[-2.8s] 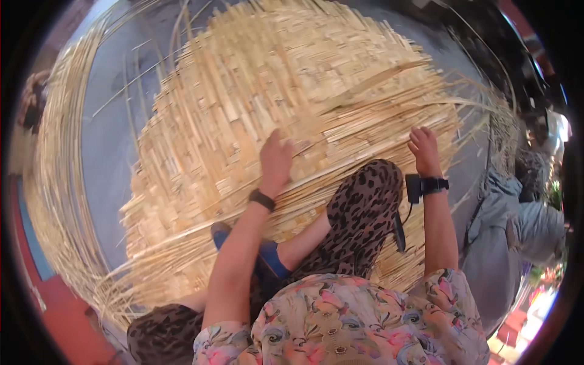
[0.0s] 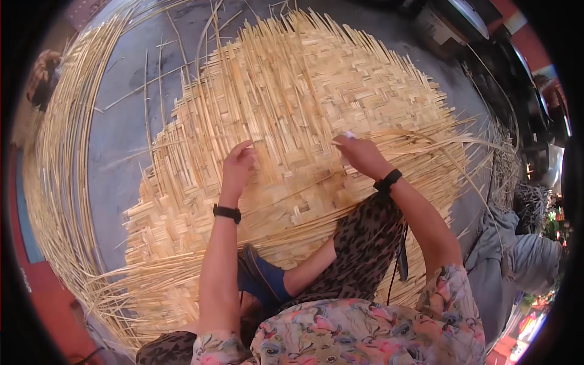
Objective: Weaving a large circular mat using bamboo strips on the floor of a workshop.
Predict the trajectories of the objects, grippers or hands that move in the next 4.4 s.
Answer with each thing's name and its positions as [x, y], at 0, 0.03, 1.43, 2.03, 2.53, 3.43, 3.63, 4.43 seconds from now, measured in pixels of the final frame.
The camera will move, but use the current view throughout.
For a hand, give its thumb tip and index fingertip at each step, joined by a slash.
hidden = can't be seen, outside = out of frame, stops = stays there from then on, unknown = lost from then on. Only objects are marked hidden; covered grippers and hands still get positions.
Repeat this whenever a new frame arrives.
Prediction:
long flat bamboo strip: [341, 141] [339, 136] [332, 125] [330, 122] [329, 127] [313, 135] [297, 149] [307, 148]
left hand: [248, 150]/[246, 142] [248, 145]/[248, 137] [301, 134]/[293, 127] [295, 140]/[291, 133] [297, 138]/[297, 135] [261, 140]/[260, 136] [260, 164]/[259, 161] [256, 158]/[255, 157]
right hand: [336, 152]/[334, 147] [342, 145]/[340, 140] [336, 133]/[341, 127] [325, 123]/[329, 117] [316, 121]/[314, 124] [315, 133]/[315, 138] [314, 132]/[311, 131] [346, 134]/[351, 132]

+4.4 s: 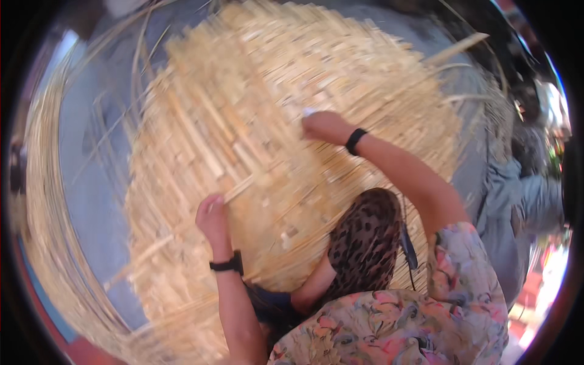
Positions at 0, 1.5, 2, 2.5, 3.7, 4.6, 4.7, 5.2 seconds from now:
long flat bamboo strip: [269, 168] [248, 187] [239, 197] [239, 186] [241, 213] [218, 206] [217, 208] [195, 221]
left hand: [220, 199]/[219, 198] [218, 208]/[217, 202] [197, 197]/[198, 188] [229, 192]/[221, 177] [149, 204]/[175, 183] [158, 206]/[150, 197] [163, 225]/[158, 216] [166, 238]/[167, 239]
right hand: [307, 136]/[312, 131] [257, 161]/[261, 151] [243, 200]/[236, 191] [239, 183]/[240, 179] [234, 214]/[232, 209] [220, 207]/[217, 204] [223, 205]/[221, 201] [215, 179]/[211, 176]

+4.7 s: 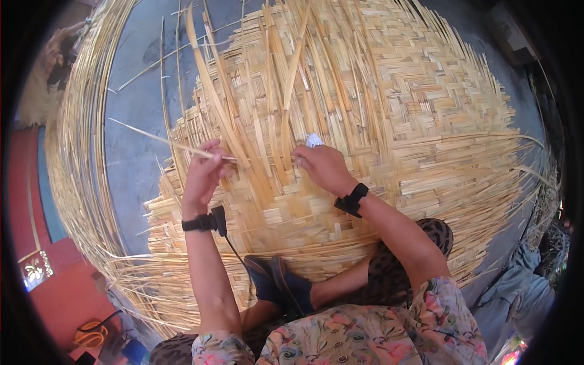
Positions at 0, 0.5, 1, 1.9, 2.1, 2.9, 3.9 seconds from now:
long flat bamboo strip: [287, 162] [254, 164] [258, 169] [252, 185] [253, 192] [257, 178] [218, 187]
left hand: [221, 154]/[219, 142] [214, 168]/[214, 170] [79, 277]/[75, 265] [221, 157]/[215, 155] [219, 151]/[222, 145] [231, 164]/[232, 160] [182, 174]/[189, 168]
right hand: [298, 162]/[297, 157] [306, 132]/[302, 127] [315, 173]/[312, 155] [251, 189]/[247, 183] [248, 195]/[245, 189] [249, 180]/[252, 169] [217, 192]/[217, 188]

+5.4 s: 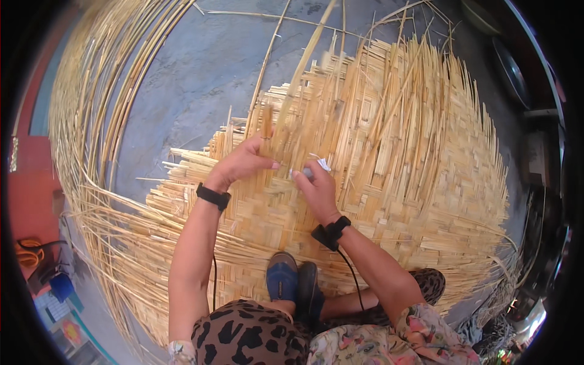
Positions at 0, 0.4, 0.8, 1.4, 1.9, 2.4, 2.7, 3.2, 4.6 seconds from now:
long flat bamboo strip: [290, 173] [262, 164] [255, 161] [251, 186] [259, 165] [248, 159] [254, 163] [254, 163] hidden
thin bamboo strip: [269, 52] [269, 52] [269, 52] [269, 52] [269, 52] [268, 52] [279, 46] stops
left hand: [279, 166]/[285, 152] [219, 161]/[218, 152] [226, 148]/[232, 140] [241, 152]/[246, 141] [245, 151]/[244, 141] [240, 156]/[242, 142] [225, 155]/[224, 149] [283, 185]/[265, 152] [262, 180]/[260, 164]
right hand: [296, 173]/[301, 175] [303, 161]/[301, 151] [248, 144]/[250, 133] [253, 186]/[250, 180] [259, 172]/[262, 169] [257, 159]/[254, 156] [295, 156]/[289, 148] [306, 189]/[303, 165] [396, 325]/[413, 316]

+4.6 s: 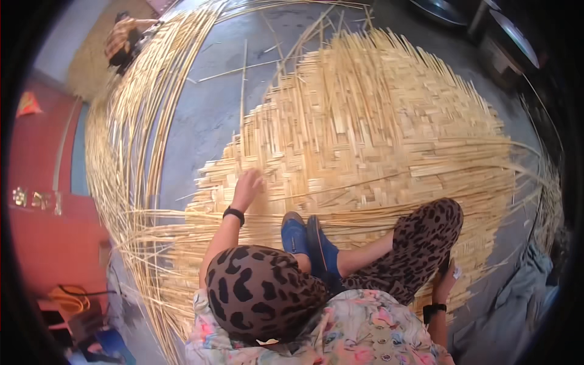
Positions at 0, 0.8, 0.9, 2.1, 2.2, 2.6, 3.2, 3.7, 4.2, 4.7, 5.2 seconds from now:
dark metal knife: [443, 266] [279, 172] [270, 169] [292, 192] stops
thin bamboo strip: [244, 87] [236, 99] [233, 99] hidden hidden hidden hidden hidden hidden hidden hidden
left hand: [260, 178]/[256, 168] [241, 135]/[240, 134] [240, 133]/[239, 131] [299, 187]/[297, 176] [299, 199]/[299, 189] [298, 215]/[301, 210] [297, 215]/[300, 212] [307, 223]/[314, 217] [315, 189]/[319, 179] [315, 194]/[320, 172] [261, 220]/[267, 211]
right hand: [442, 277]/[454, 259] [311, 189]/[299, 178] [299, 181]/[286, 172] [320, 170]/[324, 171] [323, 163]/[326, 164] [324, 163]/[329, 164] [320, 164]/[325, 162] [319, 130]/[320, 122] [318, 141]/[322, 134] [339, 147]/[340, 133] [351, 211]/[351, 209]

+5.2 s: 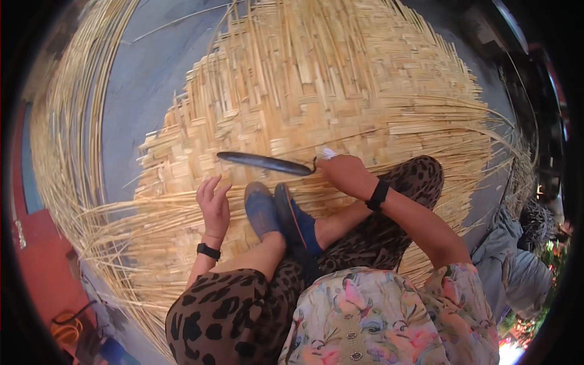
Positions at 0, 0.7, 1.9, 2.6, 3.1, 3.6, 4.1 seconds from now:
bundle of loose bamboo strips: [287, 185] [243, 187] [356, 175] [295, 184] stops
long flat bamboo strip: hidden hidden hidden [373, 95] [340, 153] [344, 140] [349, 146]
left hand: [223, 195]/[228, 184] [211, 191]/[218, 187] [320, 197]/[322, 193] [327, 192]/[329, 188] [304, 128]/[338, 147] [184, 110]/[190, 112] [211, 136]/[225, 137]
right hand: [325, 175]/[325, 172] [318, 165]/[315, 162] [326, 153]/[326, 153] [382, 94]/[384, 91] [372, 160]/[361, 180] [470, 131]/[467, 127] [367, 157]/[368, 157]

